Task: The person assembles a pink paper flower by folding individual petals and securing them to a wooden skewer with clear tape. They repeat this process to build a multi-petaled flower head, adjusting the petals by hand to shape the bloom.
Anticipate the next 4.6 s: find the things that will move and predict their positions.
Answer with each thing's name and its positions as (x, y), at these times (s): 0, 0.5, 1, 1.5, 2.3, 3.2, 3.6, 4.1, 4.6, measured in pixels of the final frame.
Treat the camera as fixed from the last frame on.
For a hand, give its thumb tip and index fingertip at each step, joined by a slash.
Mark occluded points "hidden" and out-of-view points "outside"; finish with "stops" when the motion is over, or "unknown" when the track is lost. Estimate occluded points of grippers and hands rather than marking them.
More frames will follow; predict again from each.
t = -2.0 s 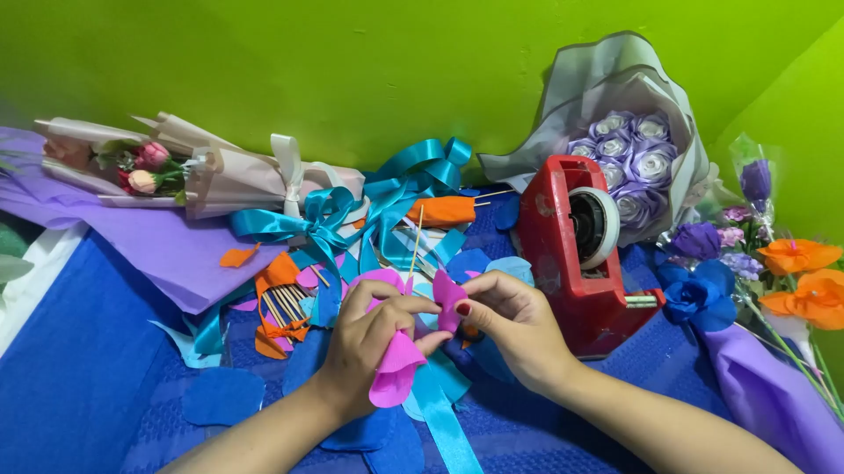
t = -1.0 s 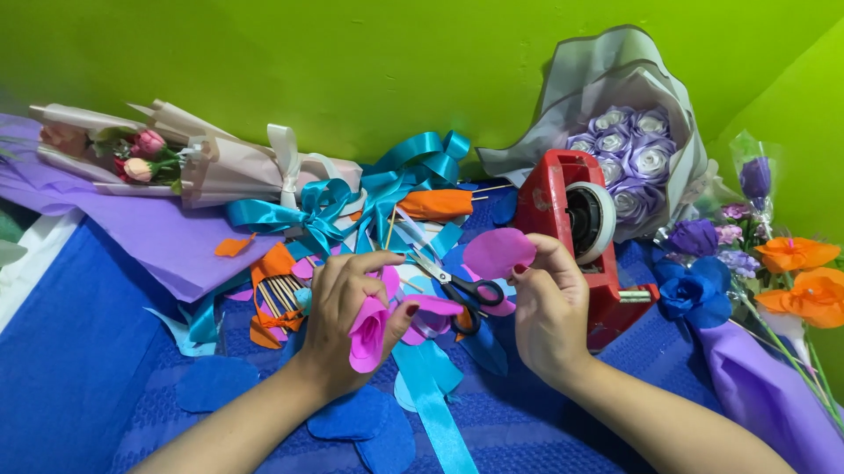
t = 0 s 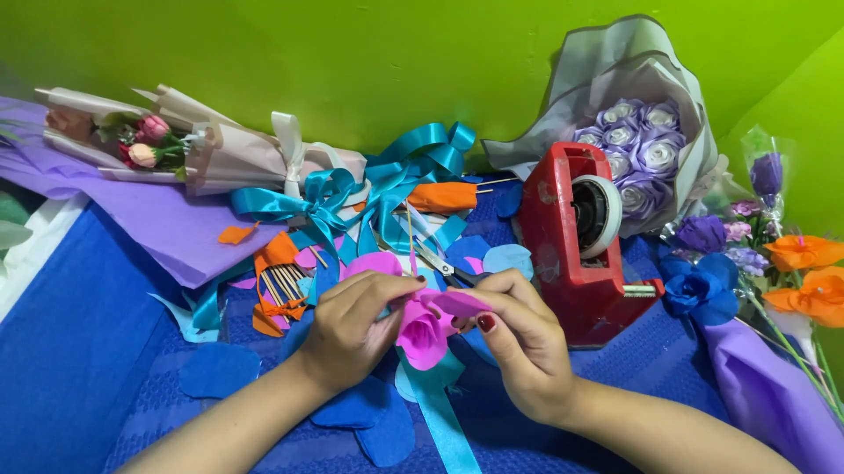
pink paper flower on a wooden skewer: (421, 333) (435, 326) (446, 322) (466, 319) (470, 107) (497, 246) (507, 246) (523, 242) (523, 253)
left hand: (429, 308)/(419, 286) (426, 299)/(421, 285) (431, 302)/(433, 280) (448, 299)/(445, 279) (462, 146)/(455, 137) (479, 234)/(479, 236) (486, 227)/(483, 234) (485, 237)/(495, 231) (493, 240)/(498, 239)
right hand: (489, 318)/(453, 292) (488, 317)/(446, 295) (497, 310)/(459, 290) (507, 310)/(472, 293) (496, 112)/(483, 89) (528, 246)/(504, 217) (499, 244)/(506, 217) (510, 240)/(516, 217) (513, 235)/(507, 226)

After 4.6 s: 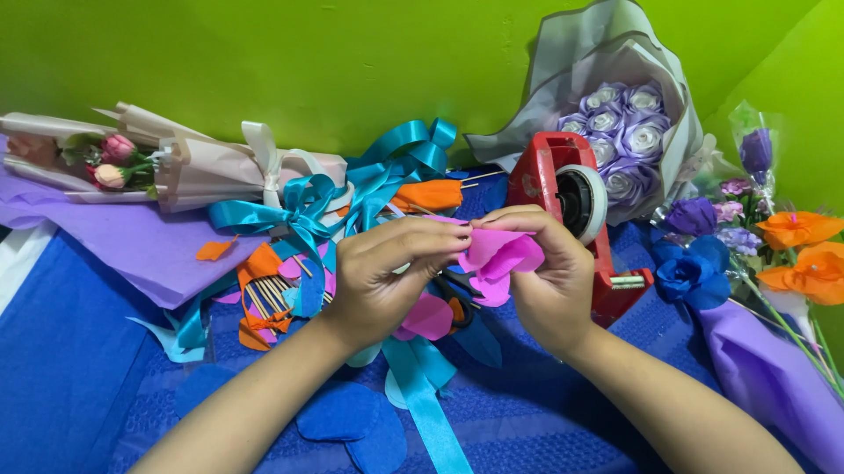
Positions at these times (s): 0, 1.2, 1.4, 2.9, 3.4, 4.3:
pink paper flower on a wooden skewer: (501, 254) (486, 274) (488, 277) (445, 284) (442, 278) (454, 315)
pink paper petal: hidden hidden hidden (517, 218) (522, 213) (421, 239)
left hand: (467, 244)/(471, 243) (460, 244)/(477, 232) (467, 246)/(477, 234) (478, 290)/(461, 285) (474, 287)/(458, 281) (475, 311)/(464, 314)
right hand: (492, 235)/(485, 226) (475, 260)/(480, 243) (465, 270)/(476, 241) (490, 271)/(487, 273) (488, 272)/(510, 279) (630, 263)/(621, 278)

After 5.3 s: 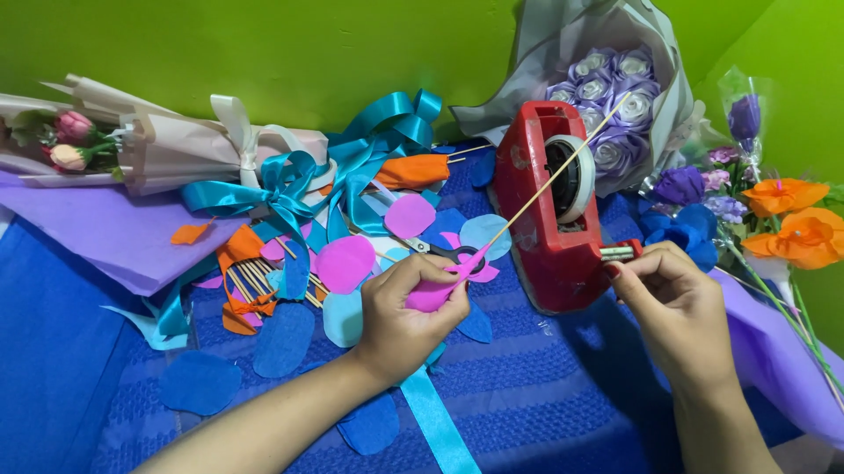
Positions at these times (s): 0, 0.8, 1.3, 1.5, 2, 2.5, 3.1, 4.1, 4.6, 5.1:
pink paper flower on a wooden skewer: (437, 290) (436, 295) (448, 307) (451, 317) (467, 329) (457, 312) (469, 310) (463, 320) (419, 274) (454, 295)
piece of clear tape: (611, 265) (484, 286) (491, 268) (492, 286) hidden hidden hidden hidden hidden hidden
left hand: (464, 284)/(452, 279) (468, 293)/(460, 276) (474, 303)/(468, 290) (478, 321)/(468, 310) (475, 339)/(472, 335) (483, 317)/(480, 304) (488, 311)/(492, 286) (472, 283)/(492, 296) (440, 263)/(428, 237) (443, 264)/(440, 243)
right hand: (615, 268)/(616, 279) (491, 297)/(491, 290) (489, 296)/(500, 247) (491, 306)/(489, 269) (491, 310)/(482, 284) (507, 304)/(498, 270) (524, 286)/(504, 274) (515, 275)/(488, 266) (462, 231)/(445, 220) (429, 252)/(428, 229)

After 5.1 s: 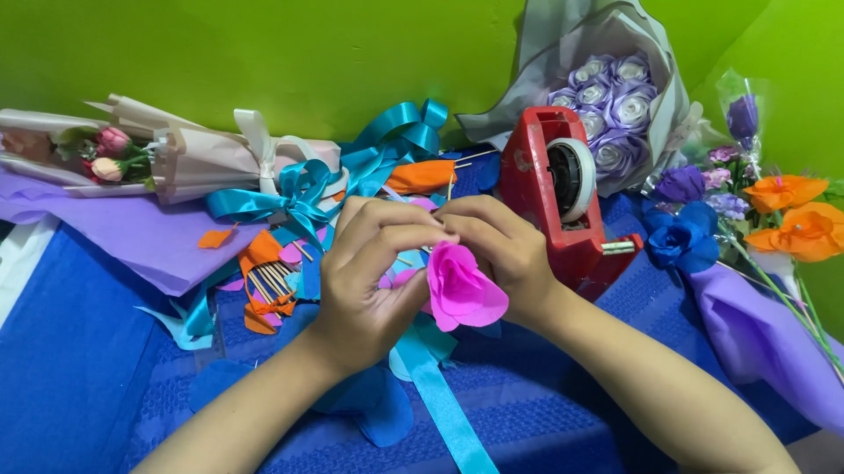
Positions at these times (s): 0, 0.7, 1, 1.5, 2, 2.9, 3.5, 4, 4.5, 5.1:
pink paper flower on a wooden skewer: (462, 286) (467, 251) (444, 241) (453, 230) (478, 240) (475, 260) (480, 264) (480, 264) (477, 265) (465, 271)
left hand: (450, 256)/(447, 237) (460, 298)/(460, 282) (474, 265)/(435, 243) (450, 250)/(457, 241) (459, 281)/(473, 255) (446, 248)/(459, 253) (464, 268)/(471, 277) (472, 256)/(473, 255) (466, 251)/(465, 259) (455, 250)/(448, 273)
right hand: (437, 248)/(435, 227) (461, 230)/(457, 205) (465, 218)/(452, 204) (456, 230)/(461, 202) (466, 234)/(467, 206) (464, 248)/(462, 221) (465, 246)/(464, 226) (463, 243)/(461, 224) stops

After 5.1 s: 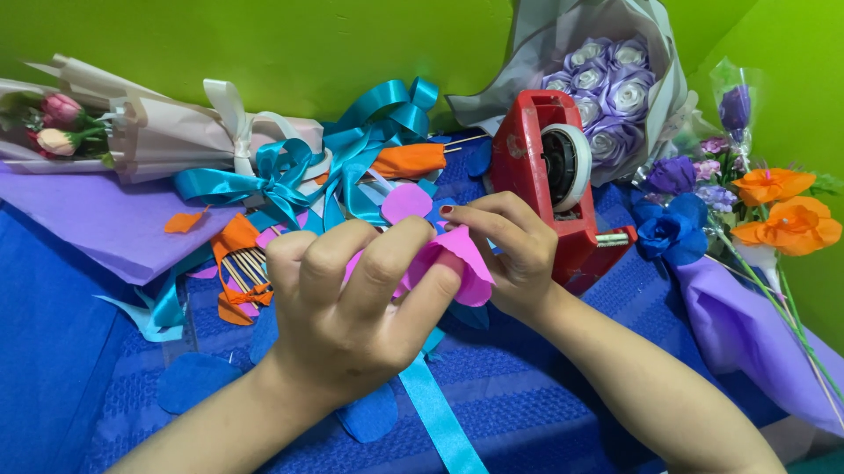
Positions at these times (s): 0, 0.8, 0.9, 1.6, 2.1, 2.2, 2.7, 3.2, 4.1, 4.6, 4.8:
left hand: (447, 242)/(439, 267) (442, 250)/(426, 270) (433, 248)/(418, 266) (450, 278)/(452, 249) (456, 247)/(442, 247) (449, 258)/(448, 247) (469, 288)/(452, 314) (452, 278)/(462, 269) (431, 240)/(439, 266) (458, 242)/(447, 255) (438, 237)/(443, 267)
right hand: (451, 233)/(449, 212) (464, 218)/(452, 212) (460, 220)/(454, 209) (452, 247)/(458, 207) (461, 228)/(450, 216) (456, 239)/(447, 214) (454, 236)/(443, 219) (456, 233)/(441, 213) (449, 245)/(439, 213) (454, 253)/(436, 215) (448, 248)/(435, 213)

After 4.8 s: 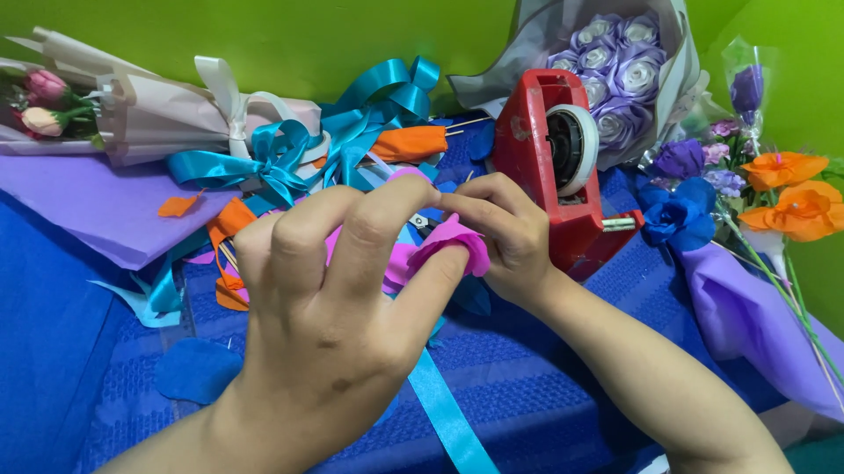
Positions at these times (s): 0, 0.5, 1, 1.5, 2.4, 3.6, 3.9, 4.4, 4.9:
pink paper flower on a wooden skewer: (455, 246) (454, 243) (459, 248) (480, 242) (477, 256) (476, 250) (480, 239) (478, 242) (493, 222)
left hand: (439, 219)/(445, 251) (435, 219)/(443, 247) (426, 239)/(440, 275) (448, 303)/(476, 259) (417, 247)/(468, 257) (444, 232)/(447, 222) (431, 234)/(431, 190) (435, 236)/(425, 189) (454, 251)/(456, 183)
right hand: (450, 233)/(437, 197) (451, 226)/(434, 202) (449, 226)/(446, 198) (461, 224)/(456, 198) (452, 230)/(444, 206) (446, 235)/(437, 205) (443, 231)/(445, 202) (442, 233)/(442, 196) (457, 240)/(466, 195)

